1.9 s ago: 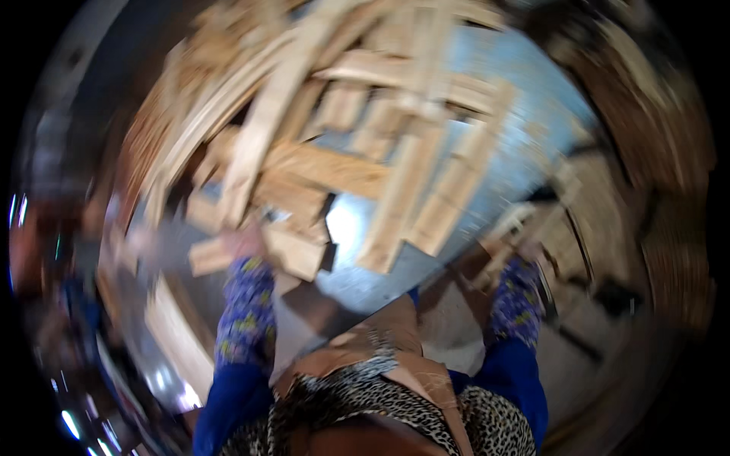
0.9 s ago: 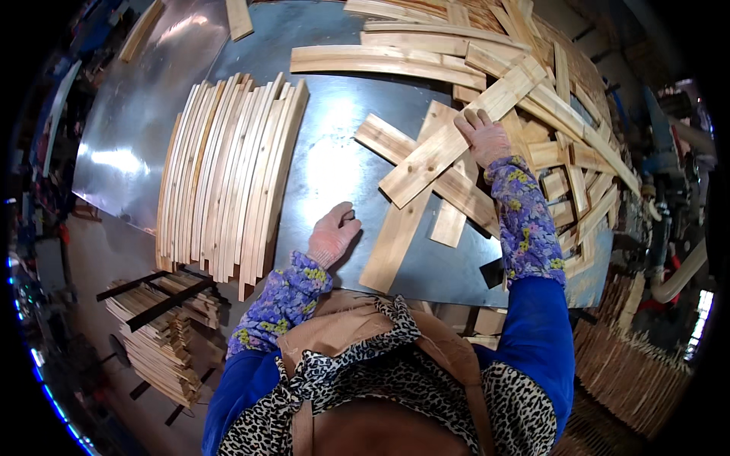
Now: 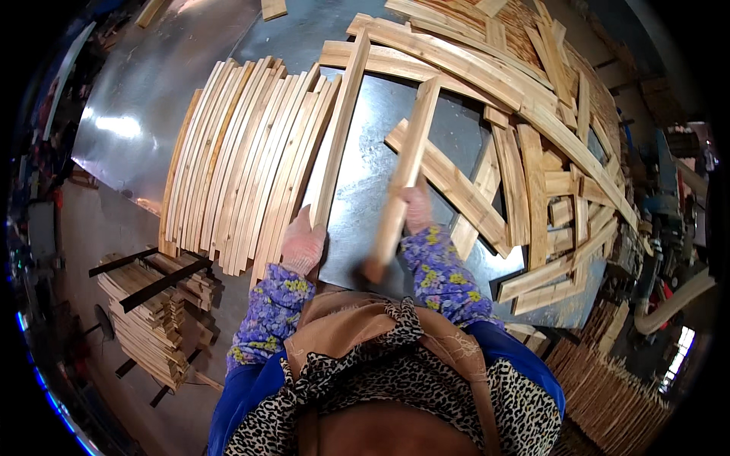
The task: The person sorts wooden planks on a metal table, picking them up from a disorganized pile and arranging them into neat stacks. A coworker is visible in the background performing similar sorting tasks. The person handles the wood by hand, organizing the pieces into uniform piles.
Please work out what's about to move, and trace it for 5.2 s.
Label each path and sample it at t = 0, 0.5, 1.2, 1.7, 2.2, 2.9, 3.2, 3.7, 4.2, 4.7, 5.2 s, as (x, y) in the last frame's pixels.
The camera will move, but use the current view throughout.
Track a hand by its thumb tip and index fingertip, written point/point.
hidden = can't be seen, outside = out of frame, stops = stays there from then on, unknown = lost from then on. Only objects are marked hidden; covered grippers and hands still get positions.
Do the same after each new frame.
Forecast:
long pale plank: (342, 131) (332, 134) (307, 182) hidden hidden hidden hidden hidden hidden hidden hidden
pale wooden plank: (405, 171) (339, 147) (328, 186) hidden hidden hidden hidden hidden hidden hidden hidden
long pale plank: (405, 66) (388, 70) (291, 57) (338, 157) (328, 164) (328, 164) (328, 164) (328, 164) hidden hidden hidden
pale wooden plank: hidden hidden hidden (462, 148) (448, 168) (374, 165) (381, 141) (433, 172) (530, 259) (513, 353) hidden
knotty wooden plank: (447, 188) (447, 188) (447, 188) (447, 188) (447, 188) (462, 143) (394, 167) (436, 178) (530, 260) (514, 355) hidden
pale wooden plank: hidden hidden hidden hidden hidden hidden hidden hidden hidden (402, 153) (468, 158)
left hand: (320, 221)/(311, 205) (319, 241)/(300, 218) (311, 273)/(296, 249) (326, 257)/(307, 224) (346, 237)/(336, 209) (353, 214)/(352, 199) (358, 213)/(351, 185) (392, 241)/(395, 210) (495, 184)/(491, 166) (459, 137)/(440, 114) (461, 212)/(472, 173)
right hand: (398, 190)/(404, 164) (413, 65)/(405, 50) (308, 74)/(321, 68) (335, 173)/(351, 170) (432, 160)/(462, 141) (457, 158)/(465, 149) (398, 132)/(406, 129) (436, 184)/(398, 176) (520, 266)/(515, 256) (513, 357)/(510, 356) (514, 332)/(513, 334)

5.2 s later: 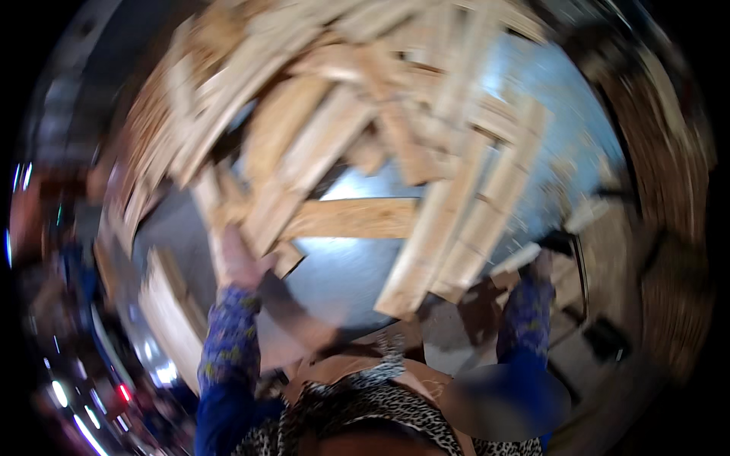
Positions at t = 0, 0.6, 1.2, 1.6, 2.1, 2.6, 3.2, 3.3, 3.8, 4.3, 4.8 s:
bundle of wooden planks: (173, 319) (173, 319) (173, 319) (173, 319) (173, 319) (173, 319) (173, 319) (173, 319) (173, 319) (173, 319) (199, 350)
pale wooden plank: (217, 228) (194, 310) (187, 335) (180, 333) (175, 323) (175, 323) hidden hidden hidden hidden hidden
tan wooden plank: hidden (192, 218) (192, 278) (173, 346) (184, 390) (184, 390) (184, 390) (184, 390) (184, 390) (184, 375) hidden
wide knotty plank: hidden hidden (123, 354) (123, 354) (130, 305) (146, 319) (156, 361) (161, 364) (160, 362) (184, 377) (184, 377)
pale wooden plank: hidden hidden hidden hidden (166, 190) (162, 205) (180, 351) (186, 362) (190, 297) (204, 313) hidden
left hand: (271, 255)/(236, 226) (230, 366)/(245, 343) (233, 360)/(229, 349) (243, 367)/(225, 358) (200, 301)/(217, 286) (210, 318)/(219, 302) (192, 347)/(174, 337) (191, 353)/(184, 344) (183, 376)/(178, 381) (214, 398)/(205, 401) (194, 381)/(203, 380)
right hand: (544, 226)/(549, 225) (283, 306)/(288, 296) (190, 268)/(201, 251) (201, 301)/(197, 272) (192, 261)/(205, 245) (181, 220)/(185, 182) (205, 365)/(218, 341) (205, 376)/(223, 350) (233, 317)/(230, 297) (227, 318)/(241, 314) (211, 310)/(221, 304)

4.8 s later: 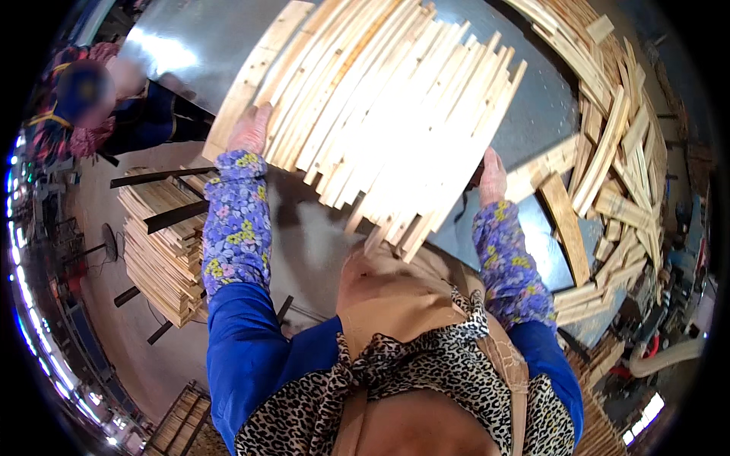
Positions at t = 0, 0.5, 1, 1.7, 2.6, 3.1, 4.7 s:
bundle of wooden planks: (382, 114) (391, 111) (420, 123) (428, 57) (346, 126) (359, 134) (258, 120)
left hand: (266, 103)/(252, 108) (285, 137)/(282, 127) (318, 77)/(334, 80) (285, 30)/(313, 24) (263, 69)/(261, 53) (267, 131)/(282, 119) (265, 174)/(244, 158)
right hand: (488, 148)/(476, 147) (493, 118)/(494, 115) (521, 111)/(505, 110) (576, 78)/(534, 62) (513, 156)/(494, 141) (452, 185)/(451, 180) (299, 26)/(315, 1)

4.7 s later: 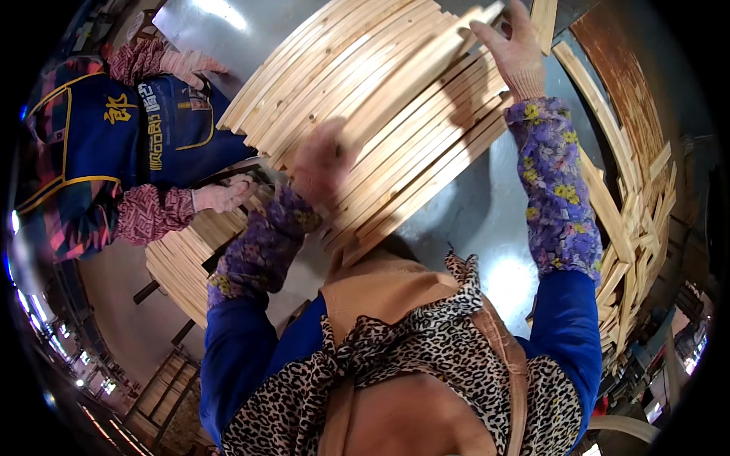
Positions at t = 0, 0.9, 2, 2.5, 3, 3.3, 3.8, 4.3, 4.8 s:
long golden plank: hidden (458, 104) (432, 105) stops
long plank with dark marks: hidden (478, 99) (515, 91) (472, 129) (473, 108) (424, 102) stops
golden wooden plank: hidden hidden (541, 124) (536, 204) (511, 201) (483, 173) (477, 128) (507, 145) (507, 156)
pale wooden plank: hidden hidden (595, 104) (595, 104) (595, 104) (595, 104) (583, 94) (566, 161) (517, 165)
left hand: (361, 147)/(350, 122) (455, 40)/(462, 23) (500, 213)/(505, 194) (460, 214)/(457, 202) (411, 177)/(420, 152) (442, 182)/(434, 145) (445, 175)/(436, 155) (492, 167)/(490, 160) (502, 190)/(492, 173)
right hand: (464, 35)/(478, 22) (490, 106)/(499, 72) (562, 192)/(576, 160) (535, 232)/(525, 212) (510, 225)/(505, 214) (481, 194)/(476, 188) (600, 134)/(606, 114) (575, 163)/(556, 159) (612, 201)/(624, 209)

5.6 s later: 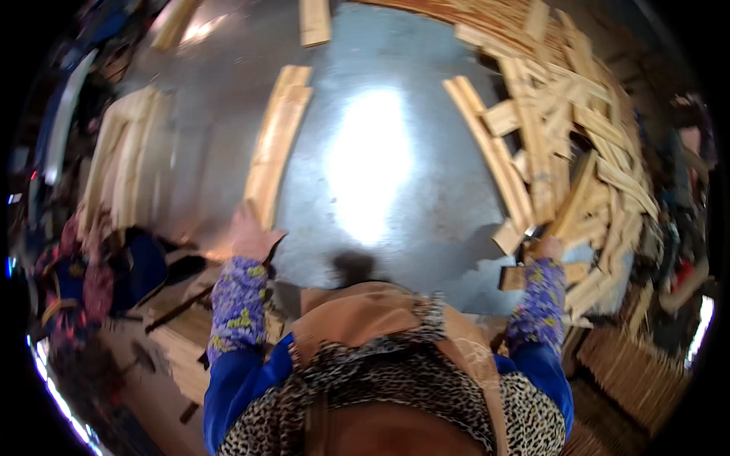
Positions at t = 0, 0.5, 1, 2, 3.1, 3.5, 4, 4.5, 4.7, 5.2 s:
long plank with dark marks: (227, 188) (227, 188) (227, 188) (269, 157) (184, 144) stops
golden wooden plank: (274, 148) (321, 150) (345, 158) (378, 159) (378, 159) (378, 159) (378, 159) (362, 141) (372, 153) (397, 115)
pale wooden plank: (281, 150) (329, 151) (352, 160) (382, 159) (382, 159) (382, 159) (382, 159) (365, 142) (377, 152) hidden
knotty yellow plank: (570, 205) (441, 169) (440, 175) (381, 161) (393, 155) (393, 155) (393, 155) (383, 143) (381, 148) (406, 110)
long pale plank: (527, 131) (527, 131) (523, 113) (382, 142) (471, 110) (295, 151) (246, 172) stops
tan wooden plank: hidden (533, 100) (533, 100) (533, 100) (566, 114) (505, 103) (416, 125) (372, 136) (348, 134) (364, 112)
left hand: (273, 228)/(246, 200) (335, 211)/(308, 181) (359, 189)/(337, 186) (278, 211)/(261, 194) (437, 170)/(440, 153) (276, 206)/(273, 189) (318, 204)/(304, 176) (329, 199)/(309, 179) (324, 175)/(333, 179) (344, 164)/(346, 156)
right hand: (533, 242)/(538, 246) (438, 256)/(455, 241) (519, 179)/(537, 161) (367, 195)/(397, 174) (500, 121)/(517, 118) (434, 145)/(445, 139) (402, 165)/(408, 161) (360, 187)/(381, 172) (334, 201)/(359, 171) (358, 175)/(375, 149)

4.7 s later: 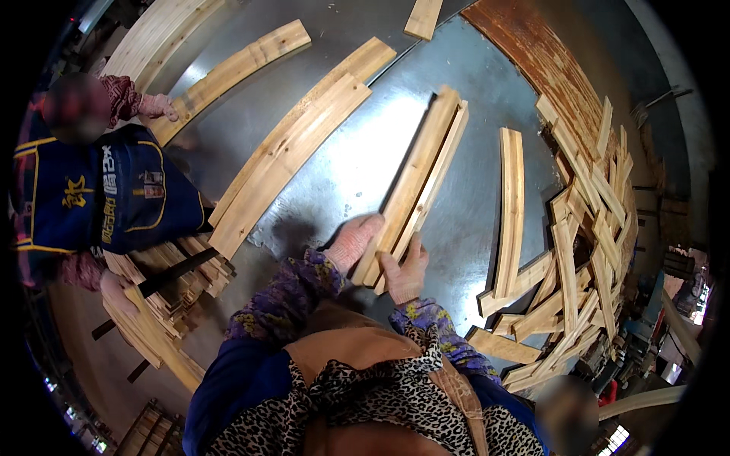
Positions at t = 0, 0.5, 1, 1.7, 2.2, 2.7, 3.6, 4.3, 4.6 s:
golden wooden plank: (405, 188) (447, 165) (414, 174) (378, 181) (378, 206) (419, 188) hidden hidden hidden
knotty yellow plank: (419, 192) (458, 167) (450, 175) (417, 177) (416, 198) (410, 170) (432, 173) (420, 181) (422, 178)
tan wooden plank: (428, 196) (446, 177) (436, 192) (407, 189) (433, 220) (426, 227) (446, 192) (440, 185) (442, 180)
left hand: (387, 227)/(388, 229) (411, 225)/(407, 208) (361, 242)/(362, 230) (333, 258)/(327, 231) (347, 271)/(354, 251) (385, 244)/(377, 217) (399, 260)/(382, 211) (392, 246)/(381, 217) (386, 258)/(381, 221)
right hand: (381, 254)/(415, 232) (410, 233)/(432, 210) (390, 242)/(409, 220) (371, 266)/(383, 239) (387, 281)/(413, 263) (414, 270)/(411, 252) (430, 239)/(415, 232) (406, 242)/(436, 225) (395, 236)/(436, 221)

